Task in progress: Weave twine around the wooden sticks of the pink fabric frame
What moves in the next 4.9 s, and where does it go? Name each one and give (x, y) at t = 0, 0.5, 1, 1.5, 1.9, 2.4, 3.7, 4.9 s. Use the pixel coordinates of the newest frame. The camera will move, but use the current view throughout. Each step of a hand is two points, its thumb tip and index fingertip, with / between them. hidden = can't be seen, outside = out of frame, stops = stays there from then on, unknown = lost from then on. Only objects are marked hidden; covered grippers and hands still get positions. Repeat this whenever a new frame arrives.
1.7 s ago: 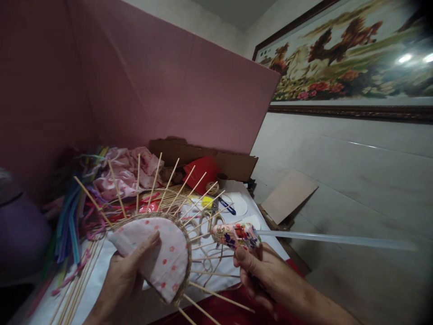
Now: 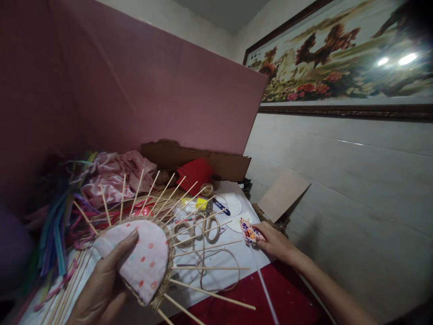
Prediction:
jute twine strand: (204, 260) (204, 260) (202, 244) (198, 246) (199, 246) (199, 245) stops
left hand: (146, 236)/(141, 227) (147, 238)/(143, 229) (149, 240)/(145, 233) stops
right hand: (261, 240)/(251, 228) (236, 238)/(234, 241) (213, 242)/(209, 237) (205, 243)/(205, 251) (206, 244)/(208, 253) (208, 245)/(204, 249) (207, 252)/(202, 253) (206, 251)/(199, 244)

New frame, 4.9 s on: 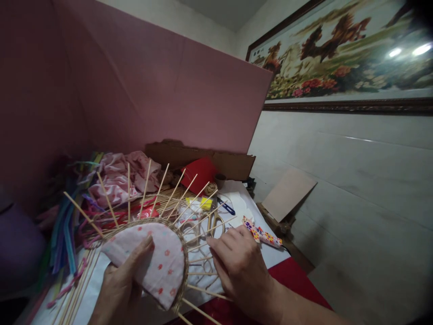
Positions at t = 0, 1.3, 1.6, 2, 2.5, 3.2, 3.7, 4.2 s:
pink fabric frame with wooden sticks: (152, 258) (140, 252) (139, 251) (142, 253) (147, 256) stops
jute twine strand: (203, 243) (217, 239) (207, 257) (224, 243) (223, 237) (207, 261) (210, 271) (210, 273)
left hand: (156, 243)/(152, 235) (146, 236)/(142, 226) (143, 234)/(140, 226) (146, 237)/(143, 225) (153, 239)/(150, 229) (151, 238)/(147, 232) stops
right hand: (213, 251)/(206, 244) (242, 230)/(246, 247) (228, 293)/(213, 257) (252, 255)/(254, 265) (254, 216)/(255, 231) (240, 284)/(233, 289) (228, 305)/(223, 317) (227, 306)/(225, 313)

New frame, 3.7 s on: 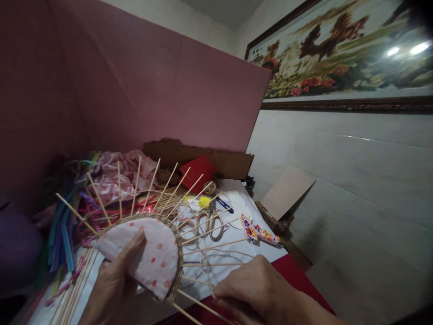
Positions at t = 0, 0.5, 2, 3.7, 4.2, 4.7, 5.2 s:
floral hot glue gun: (256, 231) (256, 231) (256, 231) (256, 228) (258, 222) (281, 209) (241, 254)
jute twine strand: (208, 268) (209, 270) (207, 259) (207, 265) stops
right hand: (225, 300)/(220, 312) (224, 302)/(223, 309) (235, 270)/(233, 274) (263, 237)/(256, 229) (264, 231)/(256, 222) (279, 218)/(276, 229) (241, 272)/(225, 253)

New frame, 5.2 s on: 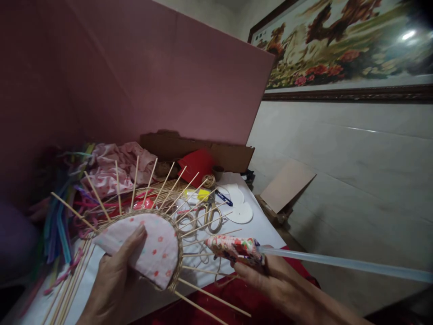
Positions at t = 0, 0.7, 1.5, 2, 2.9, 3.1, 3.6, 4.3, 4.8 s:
right hand: (238, 265)/(221, 246) (228, 261)/(231, 274) (236, 270)/(229, 273) (238, 269)/(231, 270) (235, 258)/(224, 258) (232, 260)/(218, 250) (230, 261)/(213, 246) (234, 264)/(228, 271) (232, 262)/(226, 267)

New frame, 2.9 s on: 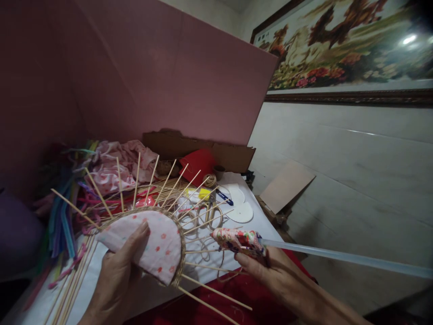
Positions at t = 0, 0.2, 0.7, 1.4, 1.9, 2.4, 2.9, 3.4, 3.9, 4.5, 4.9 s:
floral hot glue gun: (241, 242) (238, 242) (235, 242) (236, 243) (236, 242) (235, 243) (239, 242) (283, 210) (251, 220) stops
jute twine strand: (206, 254) (206, 254) (206, 254) (206, 254) (206, 254) (206, 254) (206, 254) (206, 254) (206, 254) (217, 242) (212, 233)
right hand: (239, 255)/(226, 255) (235, 256)/(221, 247) (233, 257)/(216, 243) (237, 260)/(231, 268) (235, 258)/(228, 263) (237, 262)/(231, 267) (236, 257)/(228, 258) (277, 219)/(266, 228) (260, 225)/(250, 216) (226, 245)/(228, 248) (219, 240)/(215, 239)

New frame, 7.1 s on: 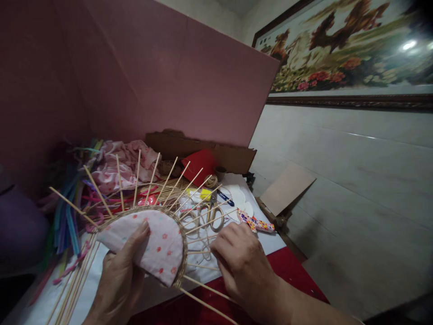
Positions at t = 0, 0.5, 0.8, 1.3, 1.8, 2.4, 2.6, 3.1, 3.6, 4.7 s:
right hand: (219, 253)/(216, 259) (229, 262)/(215, 257) (228, 260)/(213, 256) (227, 260)/(214, 257) (226, 261)/(211, 255) (228, 262)/(211, 254) (226, 260)/(213, 255) (227, 260)/(212, 254) (227, 263)/(211, 254) (226, 259)/(212, 254)

